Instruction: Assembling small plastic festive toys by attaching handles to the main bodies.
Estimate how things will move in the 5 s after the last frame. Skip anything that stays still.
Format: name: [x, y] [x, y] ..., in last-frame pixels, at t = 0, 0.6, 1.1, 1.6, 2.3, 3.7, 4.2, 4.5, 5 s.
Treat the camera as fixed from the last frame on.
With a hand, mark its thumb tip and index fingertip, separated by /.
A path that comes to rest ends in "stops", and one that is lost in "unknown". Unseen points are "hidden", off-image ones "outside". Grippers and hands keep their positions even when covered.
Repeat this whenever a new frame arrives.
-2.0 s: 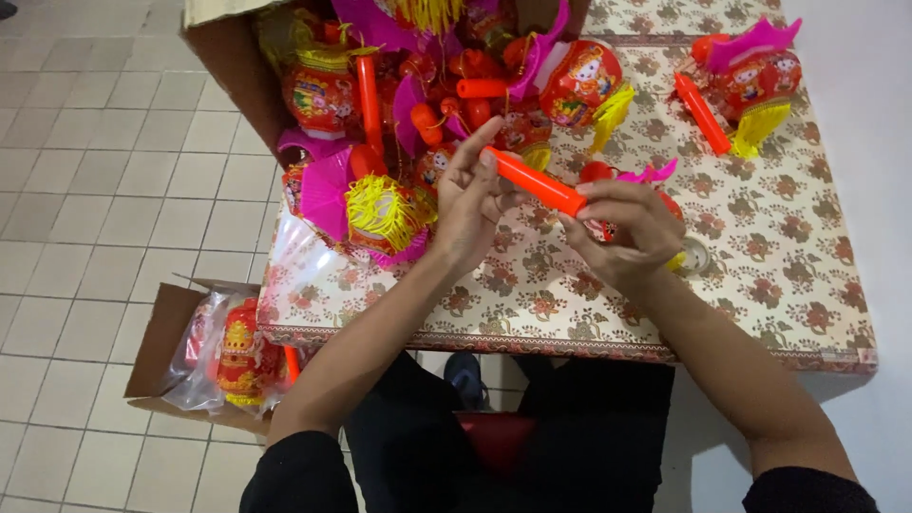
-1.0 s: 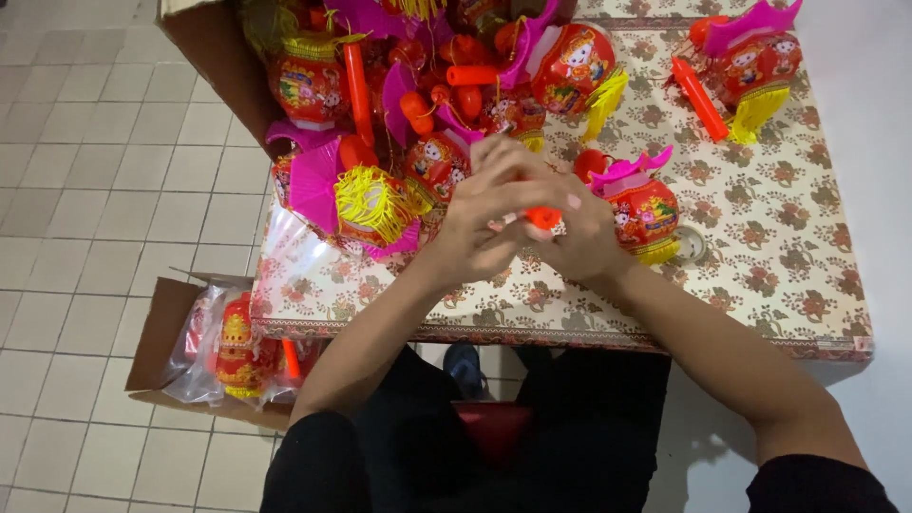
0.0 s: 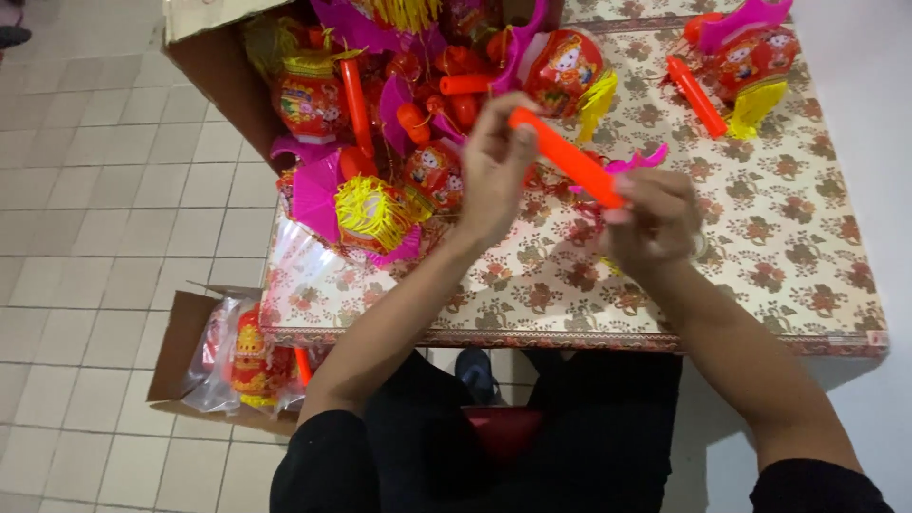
orange plastic tube handle: [567, 158] [584, 173] [560, 142] [494, 111] [561, 167] [557, 165] [552, 177] [555, 156] [552, 162]
red toy lantern with pink roof: [627, 192] [627, 192] [627, 192] [627, 192] [681, 168] [695, 159] [710, 156] stops
left hand: [531, 121]/[544, 109] [566, 139]/[582, 125] [521, 118]/[511, 83] [509, 155]/[508, 137] [568, 181]/[570, 155] [565, 166]/[567, 177] [553, 162]/[553, 192] [571, 155]/[566, 171] [548, 144]/[566, 172]
right hand: [619, 210]/[623, 191] [579, 201]/[611, 184] [610, 166]/[618, 184] [561, 191]/[561, 177] [578, 189]/[587, 190] [573, 175]/[575, 147] [568, 182]/[569, 167] [584, 149]/[572, 124] [573, 162]/[587, 131]

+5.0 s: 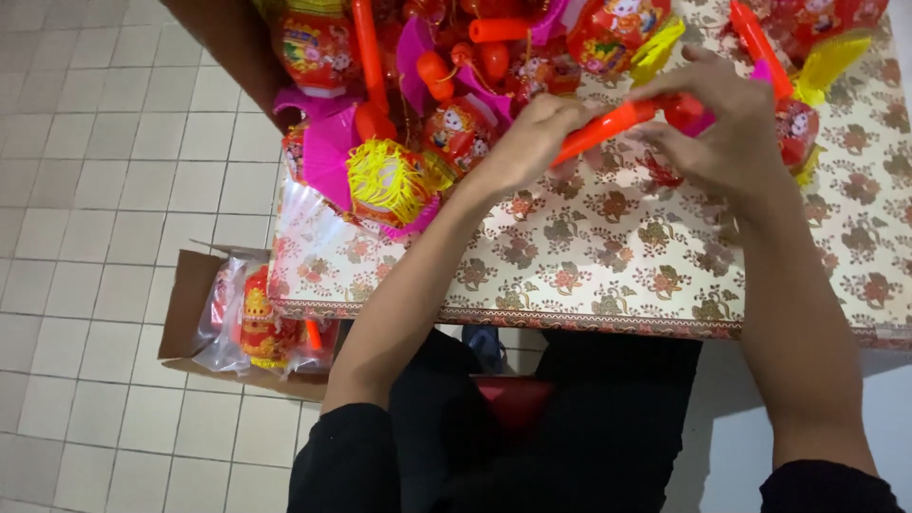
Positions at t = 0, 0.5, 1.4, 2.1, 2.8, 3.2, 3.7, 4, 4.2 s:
orange plastic tube handle: [596, 131] [619, 110] [589, 115] [585, 118] [621, 120] [645, 122] [643, 112] [660, 120] [665, 116]
red toy lantern with pink roof: [791, 131] [791, 127] [694, 133] [682, 141] [788, 125] stops
left hand: [593, 110]/[609, 144] [620, 114]/[613, 100] [622, 126]/[617, 104] [631, 133]/[619, 117] [625, 133]/[616, 130] [626, 153]/[625, 137] [626, 147]/[627, 116] [619, 133]/[596, 139] [627, 133]/[601, 132]
right hand: [621, 132]/[641, 96] [650, 113]/[658, 83] [657, 101]/[669, 78] [645, 108]/[661, 91] [639, 124]/[650, 127] [629, 136]/[650, 126] [627, 123]/[651, 123] [639, 100]/[649, 138] [650, 84]/[645, 122]

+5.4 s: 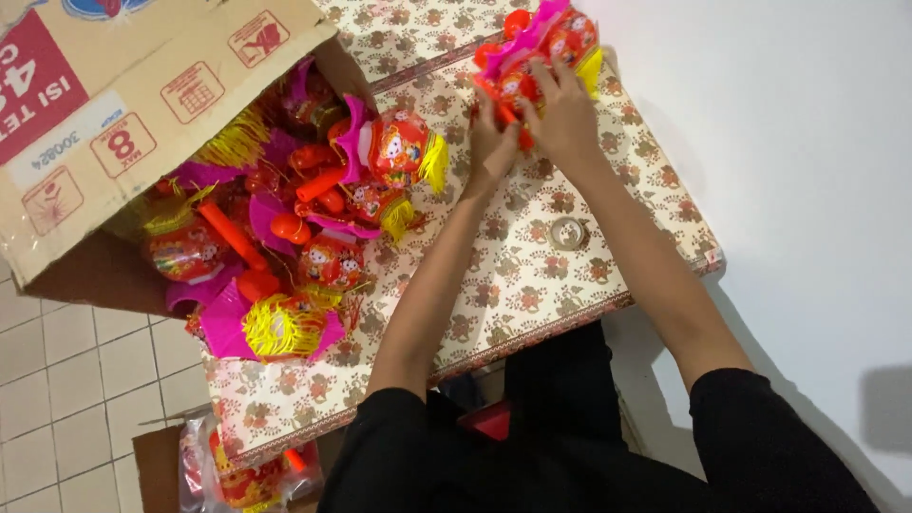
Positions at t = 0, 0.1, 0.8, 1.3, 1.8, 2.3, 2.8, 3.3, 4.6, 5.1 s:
orange plastic tube handle: [499, 105] [524, 118] [513, 106] stops
red toy lantern with pink roof: [522, 80] [536, 68] stops
orange plastic tube handle: [321, 184] [321, 184] [321, 184] [315, 208] [383, 191] [397, 239] [422, 198] [406, 228] [409, 223] [415, 225]
red toy lantern with pink roof: [395, 148] [395, 148] [391, 150] [411, 124] [458, 126] [504, 127] [507, 123] [486, 164] [480, 156] [480, 156]
left hand: [513, 119]/[490, 80] [509, 83]/[525, 77] [474, 227]/[464, 241] [374, 242]/[328, 235] [382, 222]/[365, 186] [403, 243]/[397, 226] [419, 208]/[423, 187] [428, 239]/[419, 216] [419, 229]/[408, 206] [418, 232]/[408, 210]
right hand: [522, 100]/[533, 57] [537, 88]/[549, 45] [397, 199]/[404, 111] [399, 123]/[446, 70] unknown

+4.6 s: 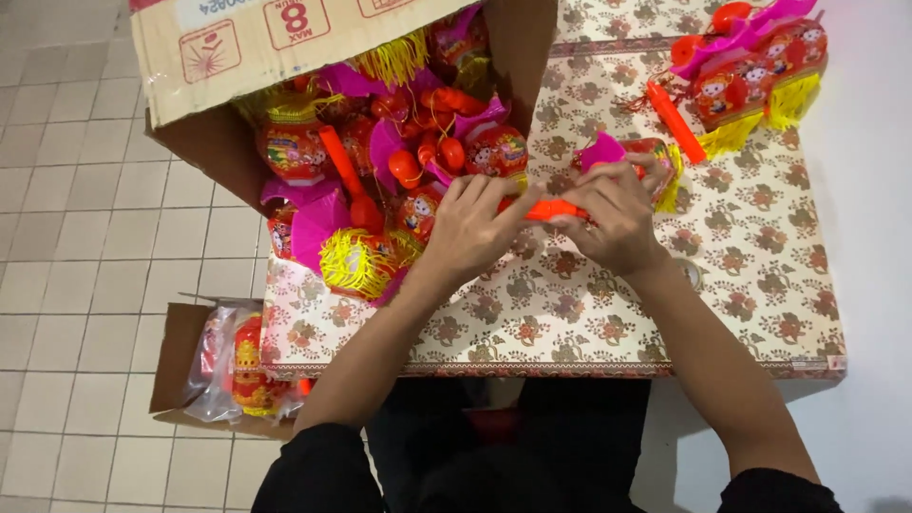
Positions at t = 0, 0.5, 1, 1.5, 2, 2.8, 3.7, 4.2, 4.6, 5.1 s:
orange plastic tube handle: [524, 208] [530, 212] [523, 204] [527, 209] [523, 203] [522, 202] [565, 181] [546, 215] [565, 193] [546, 206]
left hand: [539, 219]/[538, 190] [535, 222]/[533, 194] [530, 216]/[527, 190] [538, 231]/[530, 195] [530, 212]/[530, 192] [535, 220]/[533, 204] [522, 207]/[520, 182] [531, 255]/[539, 231] [533, 233]/[544, 216] [538, 238]/[540, 212]
right hand: [548, 221]/[558, 197] [544, 217]/[550, 189] [545, 206]/[551, 190] [542, 207]/[548, 194] [566, 191]/[573, 187] [547, 230]/[549, 222] [616, 168]/[596, 178] [573, 182]/[554, 182] [600, 162]/[592, 153] [564, 184]/[550, 182]

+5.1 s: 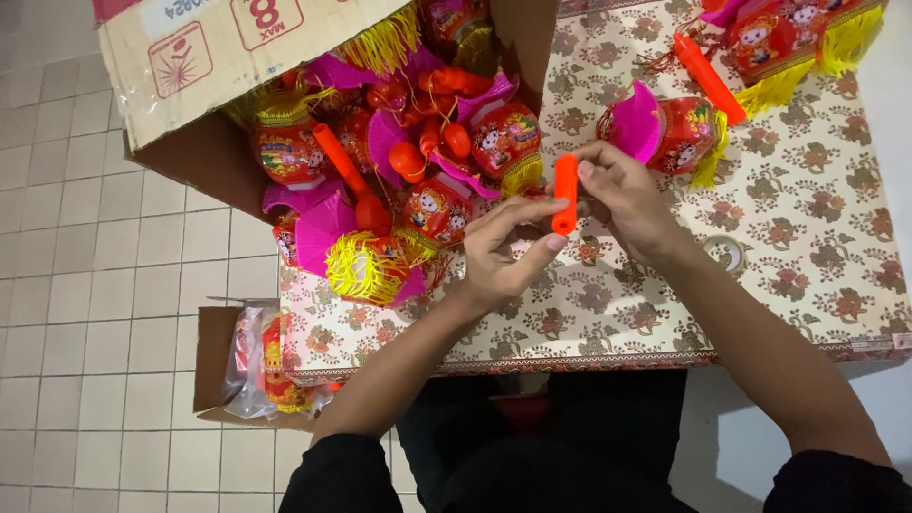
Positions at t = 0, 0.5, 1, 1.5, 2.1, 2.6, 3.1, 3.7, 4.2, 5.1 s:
orange plastic tube handle: [566, 194] [530, 180] [568, 184] [540, 202] [516, 227] [525, 207] [543, 202] [543, 198] [544, 202] [531, 194]
left hand: [558, 232]/[558, 202] [503, 174]/[499, 147] [557, 208]/[559, 168] [559, 204]/[561, 187] [524, 201]/[528, 210] [521, 201]/[527, 204] [558, 215]/[553, 174] [545, 216]/[548, 185] [550, 221]/[550, 189] [546, 214]/[531, 180]
right hand: [585, 166]/[569, 164] [566, 202]/[567, 196] [593, 187]/[622, 149] [572, 214]/[575, 209] [545, 227]/[546, 205] [567, 203]/[589, 183] [582, 201]/[593, 175] [572, 197]/[566, 183] [570, 205]/[572, 181] [570, 198]/[571, 172]

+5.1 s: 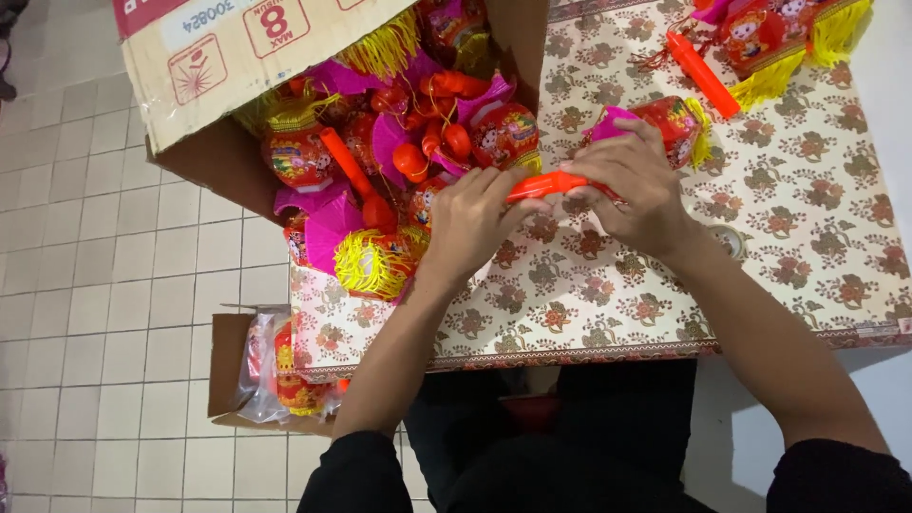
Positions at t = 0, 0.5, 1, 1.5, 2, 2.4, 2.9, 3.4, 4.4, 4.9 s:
orange plastic tube handle: [530, 188] [539, 179] [541, 182] [555, 197] [555, 196] [550, 203] [552, 201] [554, 202] [514, 180] [493, 174]
red toy lantern with pink roof: [664, 130] [664, 130] [664, 130] [664, 130] [664, 130] [664, 130] [664, 130] [664, 130] [626, 151] [592, 160]
left hand: [545, 207]/[529, 175] [535, 190]/[539, 165] [537, 192]/[537, 167] [556, 208]/[558, 184] [555, 206]/[557, 178] [560, 211]/[556, 172] [544, 202]/[540, 200] [549, 195]/[538, 203] [528, 182]/[522, 173] [513, 181]/[517, 153]
right hand: [568, 191]/[568, 165] [579, 185]/[581, 165] [573, 189]/[575, 168] [577, 190]/[579, 180] [579, 184]/[581, 184] [575, 183]/[583, 192] [570, 179]/[589, 201] [564, 180]/[586, 206] [650, 127]/[630, 115] [603, 162]/[600, 103]

